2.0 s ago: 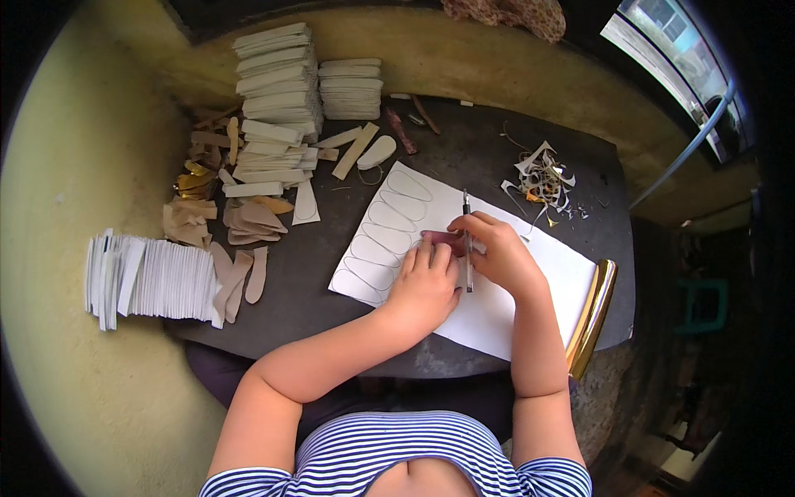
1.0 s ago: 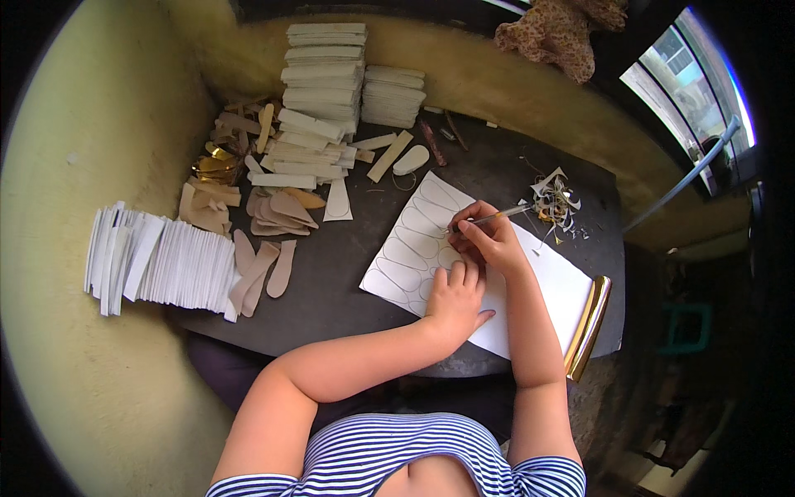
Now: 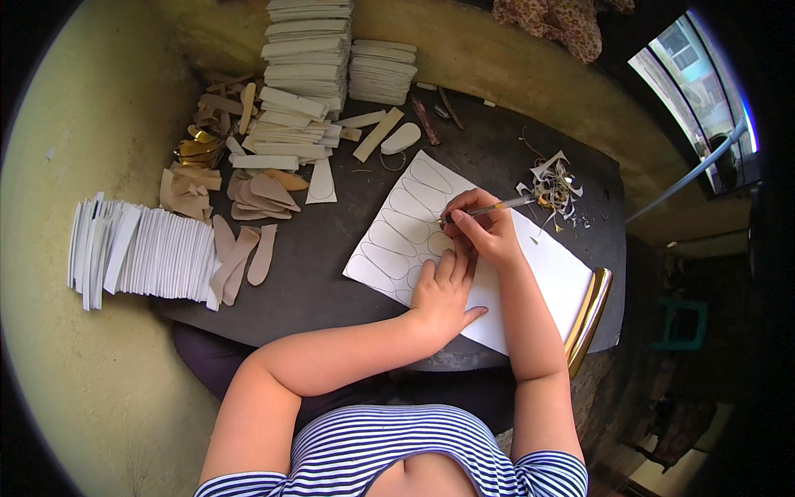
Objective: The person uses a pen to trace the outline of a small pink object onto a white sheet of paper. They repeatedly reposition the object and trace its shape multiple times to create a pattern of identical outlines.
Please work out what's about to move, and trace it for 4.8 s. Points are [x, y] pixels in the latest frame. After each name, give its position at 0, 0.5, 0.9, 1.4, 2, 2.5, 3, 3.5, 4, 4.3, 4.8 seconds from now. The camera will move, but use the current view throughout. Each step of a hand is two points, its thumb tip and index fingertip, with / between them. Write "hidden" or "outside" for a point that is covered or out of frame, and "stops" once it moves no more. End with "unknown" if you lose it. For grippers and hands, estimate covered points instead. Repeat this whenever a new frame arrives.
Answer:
pen: [487, 210] [486, 209] [485, 211] [494, 199] [481, 211] [473, 214] [469, 217] [473, 218] stops
left hand: [479, 308]/[465, 253] [477, 310]/[466, 254] [478, 308]/[466, 256] [486, 294]/[470, 246] [487, 303]/[478, 244] stops
right hand: [454, 214]/[452, 212] [453, 214]/[452, 210] [453, 214]/[452, 212] [472, 195]/[467, 197] [450, 229]/[459, 220] stops

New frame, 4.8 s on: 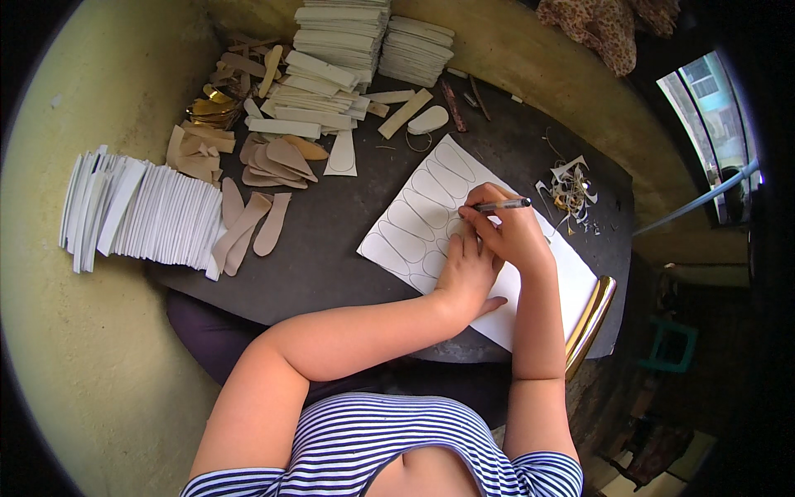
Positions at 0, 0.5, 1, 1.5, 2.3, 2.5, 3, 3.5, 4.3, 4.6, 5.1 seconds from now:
pen: [496, 206] [495, 203] [494, 201] [496, 201] [498, 197] [498, 197] [500, 196] [501, 197] [506, 196] [512, 194] [516, 204]
left hand: [496, 294]/[493, 237] [496, 297]/[485, 236] [494, 296]/[490, 231] [495, 296]/[491, 231] [491, 291]/[482, 230] [490, 290]/[482, 230] [491, 289]/[481, 230] [489, 290]/[482, 230] [491, 291]/[481, 233] [490, 290]/[481, 230] [484, 297]/[476, 240]
right hand: [467, 214]/[473, 208] [466, 214]/[473, 207] [465, 212]/[471, 208] [466, 211]/[471, 207] [465, 208]/[474, 206] [467, 208]/[475, 206] [469, 207]/[475, 205] [471, 206]/[476, 204] [476, 206]/[480, 204] [482, 205]/[489, 203] [481, 208]/[488, 208]

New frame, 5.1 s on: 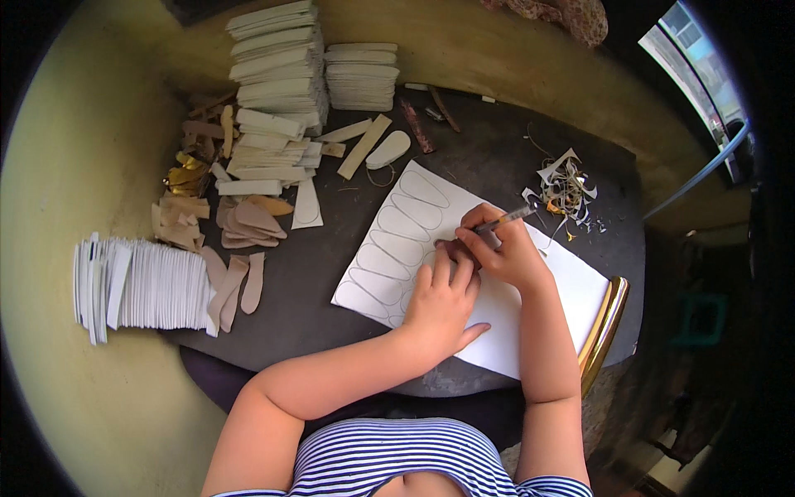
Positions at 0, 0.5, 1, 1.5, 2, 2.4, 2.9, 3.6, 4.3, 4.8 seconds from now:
pen: [499, 222] [504, 241] [508, 247] [506, 230] [498, 218] [502, 212] [516, 230] [518, 238] [521, 240] [522, 245]
small pink template piece: [456, 250] [448, 263] [450, 266] [454, 259] [456, 254] [455, 246] [453, 246] [455, 245] [455, 245] [462, 249]
left hand: [480, 323]/[464, 266] [474, 331]/[458, 280] [472, 333]/[460, 280] [470, 318]/[461, 270] [470, 311]/[463, 262] [478, 304]/[472, 251] [477, 302]/[472, 250] [468, 295]/[469, 255] [466, 292]/[468, 256] [457, 287]/[467, 254]
right hand: [460, 234]/[469, 231] [462, 248]/[472, 243] [469, 251]/[479, 246] [474, 244]/[486, 242] [476, 239]/[487, 239] [478, 232]/[489, 232] [484, 239]/[493, 236] [487, 246]/[495, 242] [489, 250]/[495, 247] [488, 257]/[494, 252]

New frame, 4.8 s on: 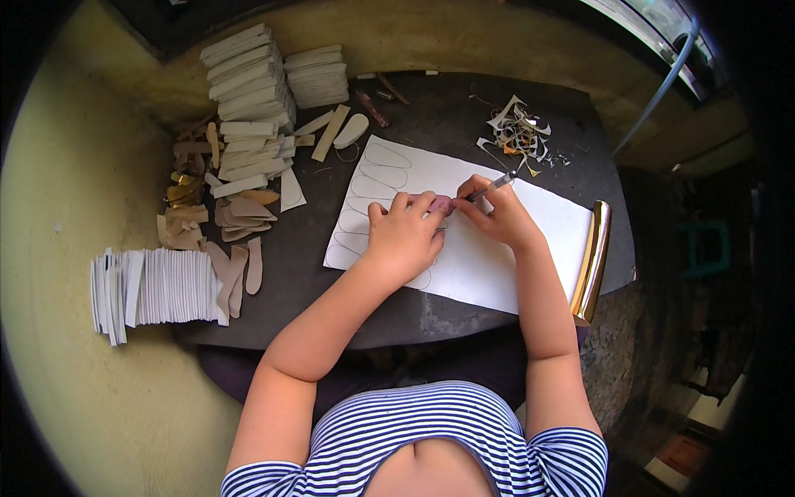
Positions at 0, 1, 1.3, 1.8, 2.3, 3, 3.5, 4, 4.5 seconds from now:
pen: [488, 189] [487, 204] [487, 205] [484, 209] [485, 212] [492, 202] [494, 197] [486, 198] [479, 206]
left hand: [437, 239]/[441, 208] [435, 243]/[443, 211] [434, 243]/[443, 210] [435, 243]/[441, 212] [435, 244]/[441, 216] [437, 243]/[444, 213] [436, 239]/[445, 209] [435, 232]/[437, 206] [424, 225]/[434, 209]
right hand: [460, 206]/[464, 200] [459, 216]/[462, 209] [459, 216]/[462, 209] [457, 220]/[461, 213] [452, 222]/[457, 216] [461, 213]/[466, 205] [463, 214]/[468, 202] [459, 215]/[464, 204] [454, 217]/[459, 207]

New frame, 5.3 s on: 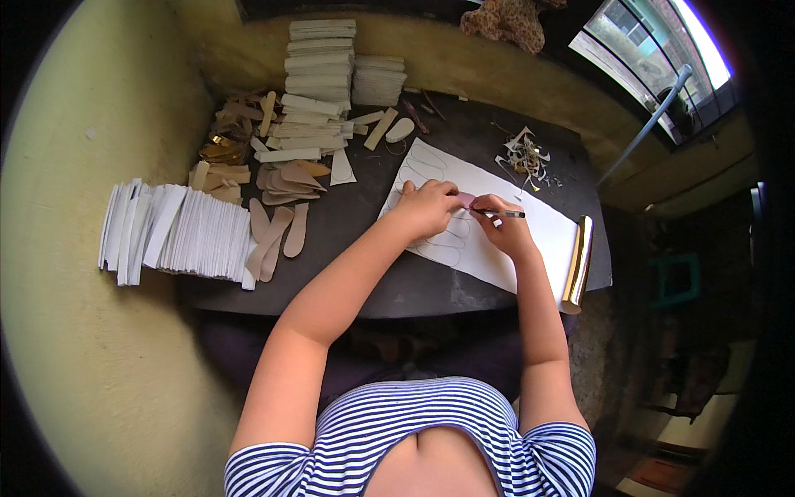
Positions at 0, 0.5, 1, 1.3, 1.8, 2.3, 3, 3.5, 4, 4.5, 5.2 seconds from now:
pen: [498, 212] [495, 216] [498, 220] [494, 220] [486, 215] [488, 218] [481, 210] [483, 207] [480, 207] [480, 205] [513, 191]
left hand: [444, 213]/[458, 208] [440, 211]/[461, 203] [440, 214]/[461, 203] [440, 215]/[460, 202] [443, 215]/[452, 198] [444, 216]/[453, 198] [443, 219]/[460, 175] [442, 220]/[456, 175] [442, 220]/[456, 174] [442, 221]/[457, 175] [442, 215]/[454, 183]
right hand: [475, 214]/[478, 208] [474, 215]/[475, 209] [475, 217]/[477, 211] [472, 216]/[474, 209] [470, 214]/[469, 206] [469, 214]/[470, 208] [462, 209]/[459, 202] [462, 209]/[460, 200] [459, 207]/[457, 199] [458, 207]/[460, 200] [480, 187]/[487, 182]

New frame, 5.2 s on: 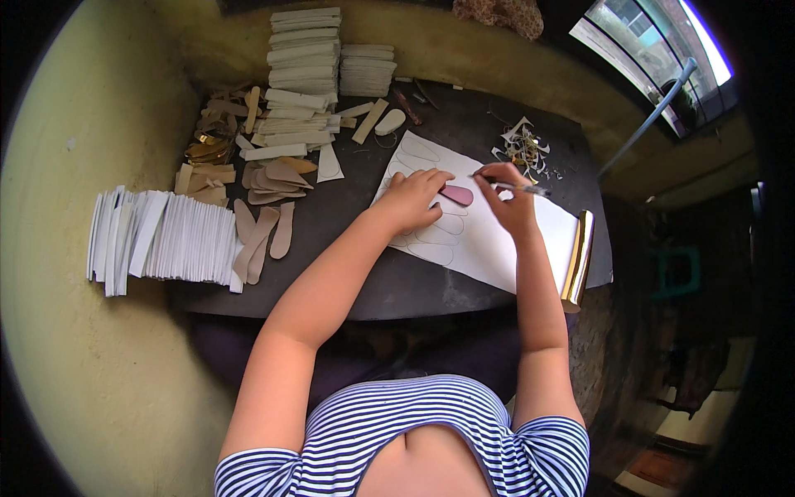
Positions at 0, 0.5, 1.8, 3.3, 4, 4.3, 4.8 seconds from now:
pen: [512, 186] [500, 166] [501, 167] [494, 189] stops
small pink template piece: [456, 194] [451, 197] [446, 173] [453, 182] stops
left hand: [437, 211]/[450, 177] [440, 207]/[447, 179] [443, 168]/[439, 157] [443, 188]/[451, 169] [444, 189]/[453, 166] [443, 187]/[452, 166] [430, 180]/[438, 174]
right hand: [477, 182]/[484, 176] [476, 147]/[476, 139] [481, 145]/[478, 139] [470, 168]/[466, 161] [470, 167]/[467, 161] [471, 167]/[467, 161] [466, 175]/[464, 169]

